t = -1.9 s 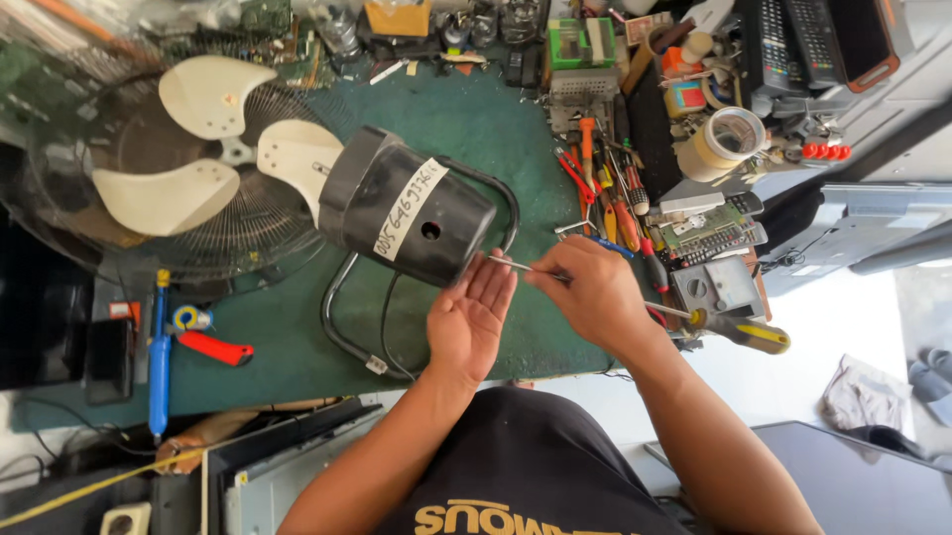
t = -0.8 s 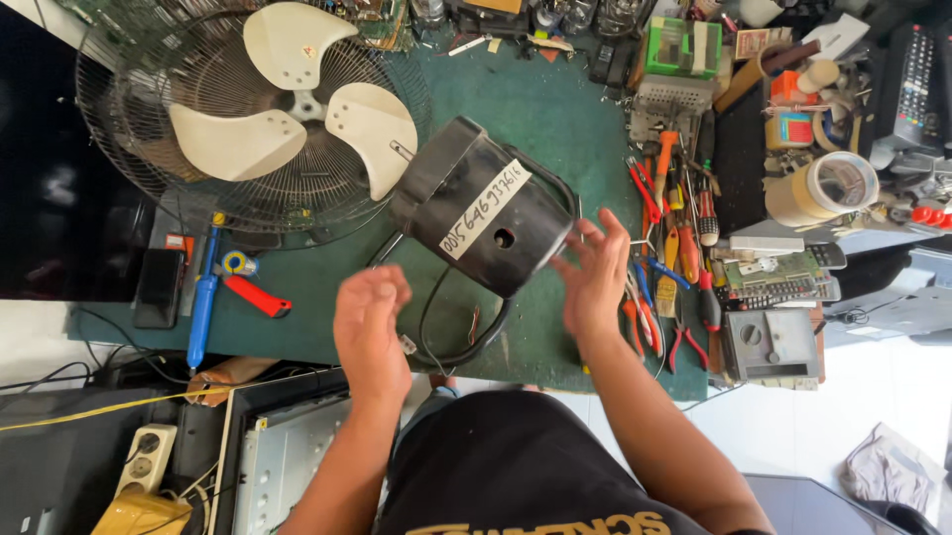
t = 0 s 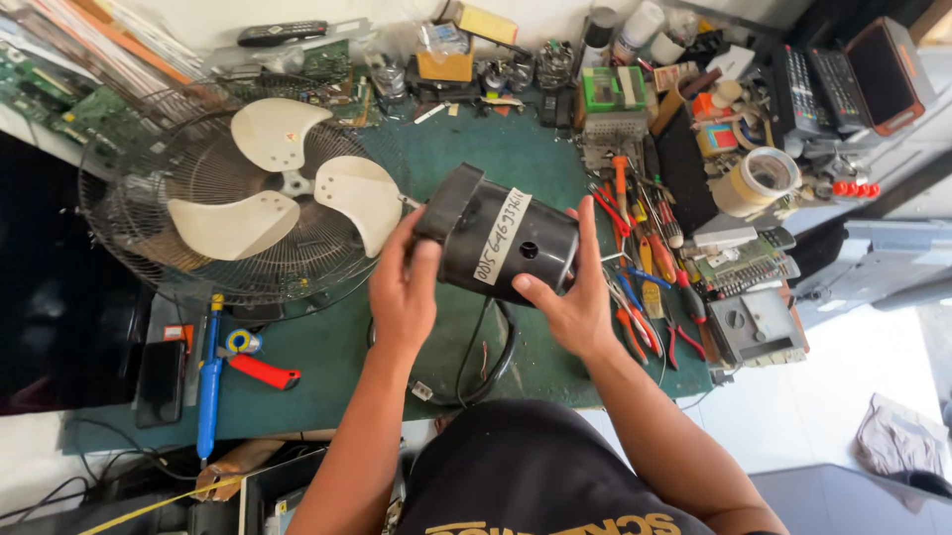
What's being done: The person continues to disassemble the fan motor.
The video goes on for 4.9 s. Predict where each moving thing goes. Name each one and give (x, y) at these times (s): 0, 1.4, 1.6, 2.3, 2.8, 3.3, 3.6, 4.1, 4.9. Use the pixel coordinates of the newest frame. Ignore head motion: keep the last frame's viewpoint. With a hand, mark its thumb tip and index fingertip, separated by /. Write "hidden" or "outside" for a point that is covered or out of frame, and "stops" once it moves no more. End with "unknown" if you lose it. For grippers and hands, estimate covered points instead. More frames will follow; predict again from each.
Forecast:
long screwdriver with yellow-black handle: (606, 343) (606, 343) (606, 343) (606, 343) (631, 305) (632, 292) (624, 294) (581, 228) (581, 228)
black motor cover with tape label: (516, 245) (553, 257) (556, 262) (536, 286) (515, 281) (501, 270) (495, 268) (487, 262) (566, 262)
fan motor on tubular stand: (449, 215) (460, 227) (458, 224) (457, 229) (460, 223) (463, 208) (465, 204) (459, 201) (466, 231)
black power cord: (470, 349) (497, 333) (495, 321) hidden hidden hidden hidden hidden (516, 329)
left hand: (435, 248)/(424, 217) (494, 309)/(479, 295) (485, 305)/(481, 295) (465, 299)/(492, 312) (465, 297)/(493, 309) (464, 292)/(509, 290) (470, 273)/(509, 260) (463, 273)/(505, 269) (492, 313)/(499, 310)
right hand: (518, 290)/(594, 213) (608, 292)/(575, 260) (634, 277)/(585, 253) (661, 261)/(669, 248) (596, 350)/(602, 322) (596, 341)/(599, 319) (586, 338)/(593, 323) (538, 377)/(542, 335) (599, 314)/(596, 241)

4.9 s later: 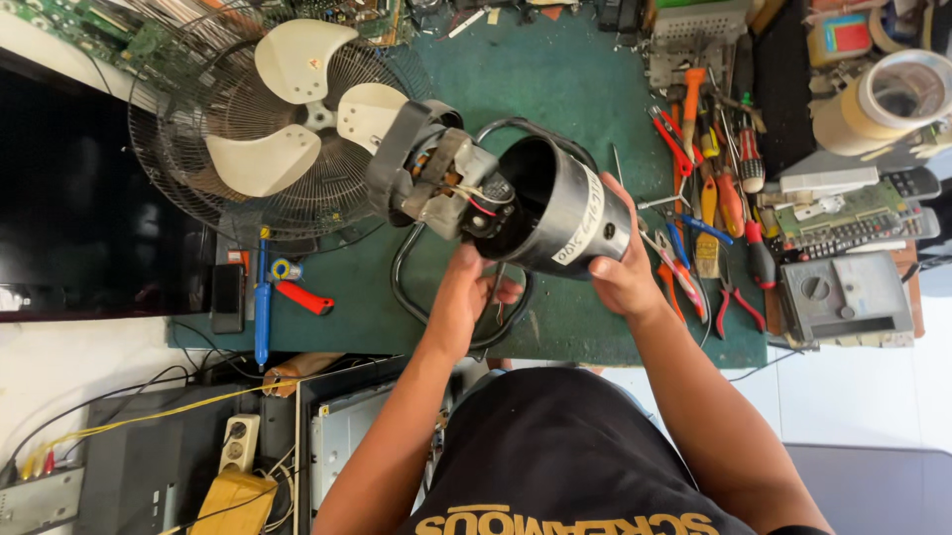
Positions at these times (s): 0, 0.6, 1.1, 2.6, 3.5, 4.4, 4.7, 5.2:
black motor cover with tape label: (561, 213) (587, 224) (589, 256) (597, 273) (603, 279) (599, 277) (604, 272) (607, 275)
black power cord: (495, 285) (521, 287) (516, 275) (498, 157) (498, 160) (502, 148) (510, 167) (510, 174)
left hand: (479, 264)/(495, 259) (519, 306)/(525, 290) (524, 299)/(535, 288) (500, 271)/(507, 242) (559, 278)/(559, 239) (545, 270)/(554, 216) (546, 269)/(558, 223) (567, 292)/(565, 235)
right hand: (592, 277)/(611, 185) (623, 306)/(658, 195) (605, 354)/(686, 225) (608, 375)/(697, 265) (596, 383)/(686, 280) (607, 365)/(679, 245) (624, 358)/(685, 232) (640, 357)/(677, 227)

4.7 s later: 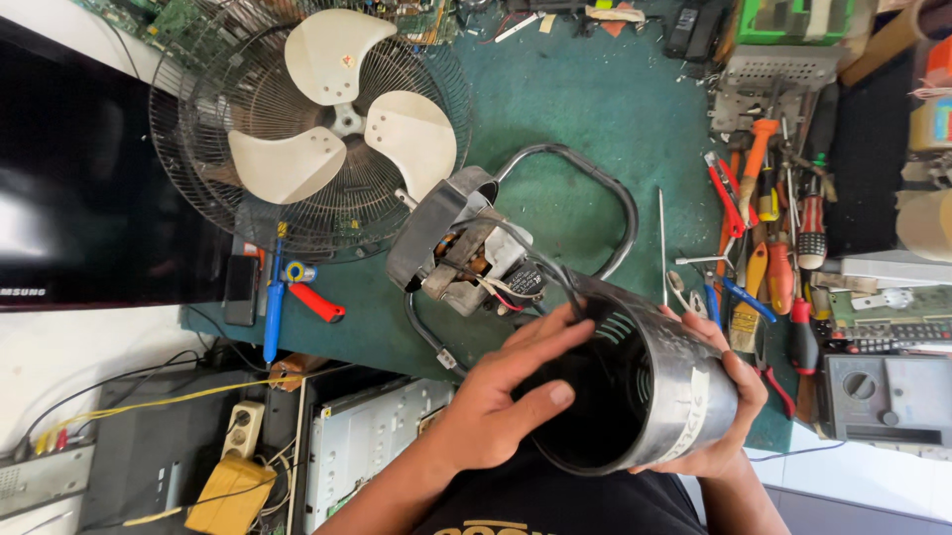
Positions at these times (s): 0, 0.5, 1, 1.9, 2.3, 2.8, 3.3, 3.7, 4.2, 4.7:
black motor cover with tape label: (632, 382) (631, 385) (636, 389) (621, 386) (628, 400) (619, 413) (597, 434) (561, 436) (549, 403) (567, 364)
black power cord: (543, 265) (542, 264) (544, 266) (511, 370) (522, 391) (523, 385) (506, 390) (482, 385) (482, 344) (481, 337)
left hand: (569, 396)/(589, 337) (589, 422)/(595, 344) (591, 402)/(599, 347) (508, 401)/(515, 369) (501, 403)/(525, 403) (510, 397)/(522, 402) (498, 405)/(512, 411) (476, 403)/(500, 399) (470, 357)/(486, 350) (476, 352)/(488, 340)
right hand: (641, 481)/(734, 366) (659, 480)/(724, 348) (676, 475)/(730, 344) (627, 520)/(719, 403) (599, 525)/(711, 436) (565, 522)/(689, 452) (535, 534)/(658, 492) (496, 522)/(610, 488) (600, 443)/(592, 391) (531, 330)/(563, 307)

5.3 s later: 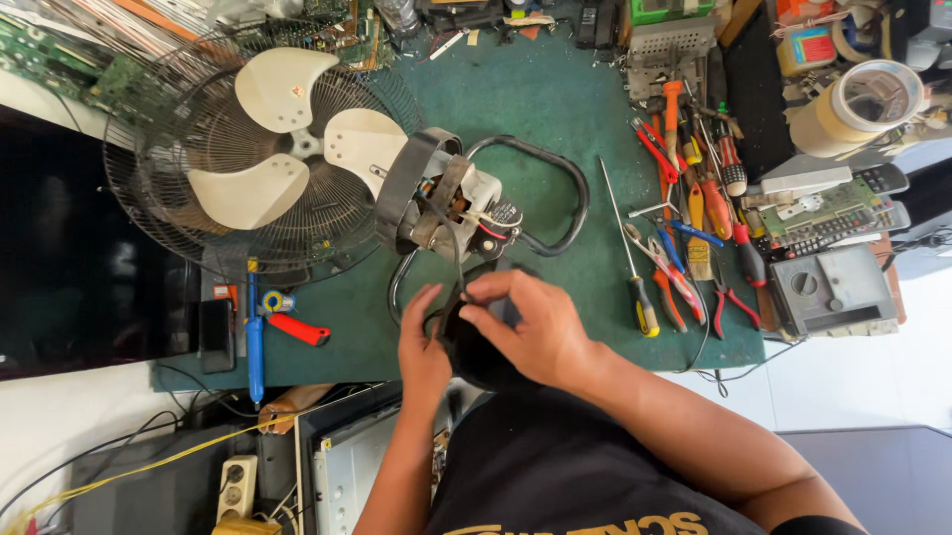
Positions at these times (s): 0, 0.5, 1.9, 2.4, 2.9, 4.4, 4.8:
black motor cover with tape label: (483, 339) (486, 296) (490, 315) (490, 315) (490, 315) (497, 347) (554, 335)
black power cord: (457, 267) (444, 265) (450, 276) (445, 281) (454, 282) (488, 255) (465, 328)
left hand: (441, 330)/(441, 294) (457, 334)/(455, 319) (454, 316)/(457, 308) (456, 316)/(458, 307) (459, 320)/(462, 310) (449, 329)/(443, 308) (455, 345)/(458, 324)
right hand: (470, 315)/(474, 296) (467, 337)/(455, 301) (616, 319)/(626, 302) (641, 355)/(647, 335) (634, 353)/(648, 333) (576, 391)/(561, 295) (604, 349)/(571, 297)

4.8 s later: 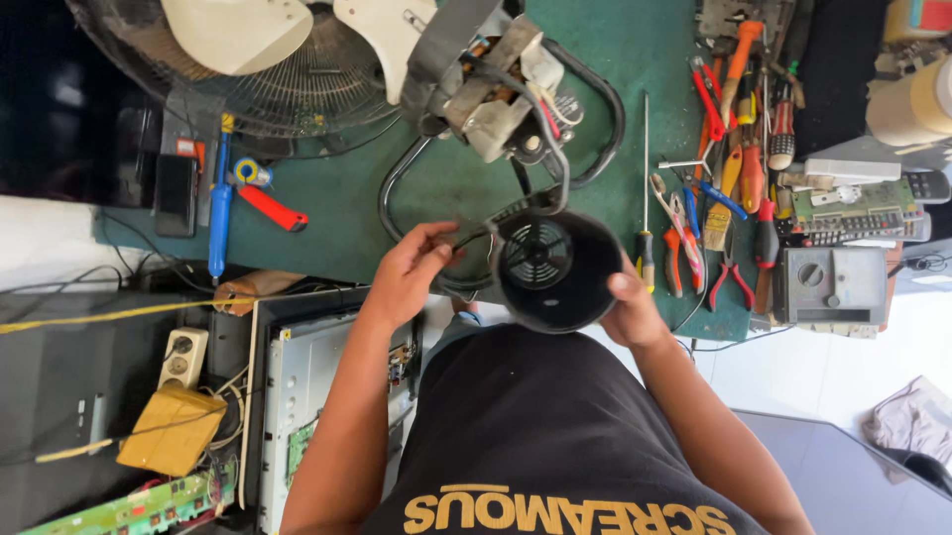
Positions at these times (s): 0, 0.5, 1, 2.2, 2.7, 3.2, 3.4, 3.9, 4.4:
black motor cover with tape label: (556, 270) (620, 270) (624, 262) (627, 267) (597, 258) (531, 270) (522, 267) (500, 252) (463, 252)
black power cord: (469, 241) (493, 276) (498, 247) (536, 233) (525, 223) (552, 176) (554, 185) (598, 200) (591, 206)
left hand: (454, 257)/(461, 235) (464, 312)/(473, 273) (471, 299)/(480, 276) (521, 254)/(527, 246) (512, 233)/(511, 223) (513, 257)/(492, 216) (507, 260)/(488, 219) (468, 251)/(457, 211) (442, 247)/(429, 207)
right hand: (611, 293)/(586, 234) (679, 288)/(641, 224) (691, 291)/(661, 202) (685, 309)/(667, 227) (645, 298)/(632, 229) (562, 271)/(580, 207) (534, 237)/(532, 226) (576, 216)/(566, 229) (595, 222)/(660, 205)

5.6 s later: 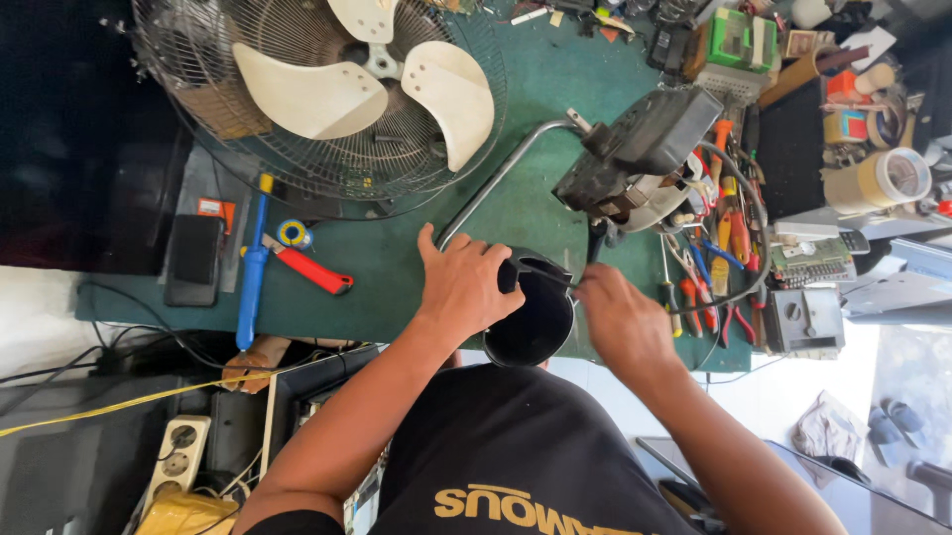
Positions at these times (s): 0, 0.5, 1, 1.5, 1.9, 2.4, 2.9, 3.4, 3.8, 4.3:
black motor cover with tape label: (527, 312) (532, 306) (533, 329) (530, 326) (486, 305) (346, 58) outside (342, 19) (340, 28) (503, 45)
black power cord: (744, 290) (762, 279) (714, 290) (722, 299) (804, 288) (662, 307) (643, 317) (629, 314) (617, 304) (615, 309)
left hand: (514, 291)/(505, 265) (519, 288)/(511, 257) (517, 309)/(511, 273) (496, 304)/(487, 278) (447, 280)/(431, 260) (281, 63)/(257, 58) (327, 3)/outside (346, 81)/(329, 85) (353, 110)/(326, 109) (575, 235)/(549, 182)
right hand: (575, 302)/(585, 308) (567, 307)/(586, 290) (528, 289)/(534, 292) (558, 308)/(554, 306) (655, 303)/(670, 309) (682, 332)/(681, 322) (677, 363)/(668, 350) (669, 353)/(638, 350) (659, 333)/(628, 332) (685, 327)/(684, 317)

